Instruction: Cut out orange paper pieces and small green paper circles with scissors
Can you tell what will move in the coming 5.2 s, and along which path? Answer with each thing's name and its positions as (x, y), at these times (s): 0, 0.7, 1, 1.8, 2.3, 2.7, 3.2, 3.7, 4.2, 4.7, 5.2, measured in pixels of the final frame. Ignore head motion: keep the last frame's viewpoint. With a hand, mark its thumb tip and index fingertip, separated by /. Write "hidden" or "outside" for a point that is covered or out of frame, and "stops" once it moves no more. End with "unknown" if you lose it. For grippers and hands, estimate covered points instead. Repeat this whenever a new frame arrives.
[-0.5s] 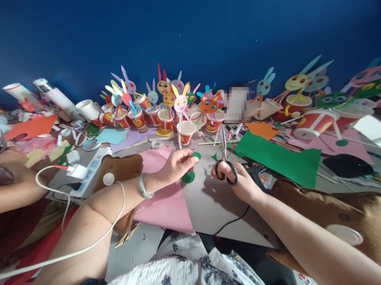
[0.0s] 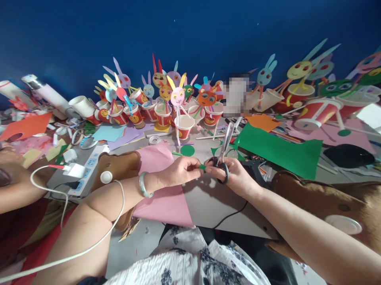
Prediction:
black-handled scissors: (222, 158) (223, 158) (210, 167) (209, 169) (209, 169) (209, 168) (209, 168) (209, 167) (208, 167) (221, 158) (215, 172)
small green paper circle: (202, 167) (202, 156) (198, 151) (197, 153) (197, 154) (197, 155) (197, 154) (198, 151) (199, 153) (199, 155) (203, 164)
left hand: (203, 172)/(195, 175) (204, 158)/(198, 161) (198, 153)/(192, 159) (195, 156)/(189, 160) (195, 158)/(188, 160) (195, 158)/(189, 161) (196, 157)/(188, 160) (199, 153)/(193, 161) (200, 155)/(194, 162) (200, 157)/(193, 162) (200, 167)/(197, 168)
right hand: (204, 169)/(208, 171) (210, 166)/(211, 168) (201, 181)/(206, 178) (202, 181)/(209, 182) (202, 181)/(210, 183) (201, 182)/(210, 183) (203, 180)/(212, 182) (203, 180)/(209, 181) (202, 181)/(210, 181) (211, 168)/(213, 175) (227, 182)/(219, 194)

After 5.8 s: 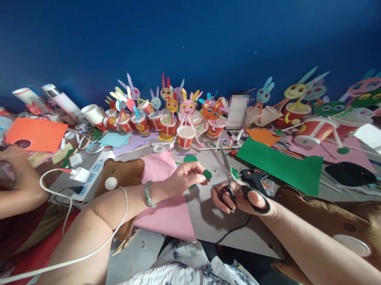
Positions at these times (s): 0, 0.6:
black-handled scissors: (237, 185) (223, 193)
left hand: (208, 178)/(202, 178) (202, 173)/(197, 173)
right hand: (252, 193)/(237, 207) (209, 200)/(224, 194)

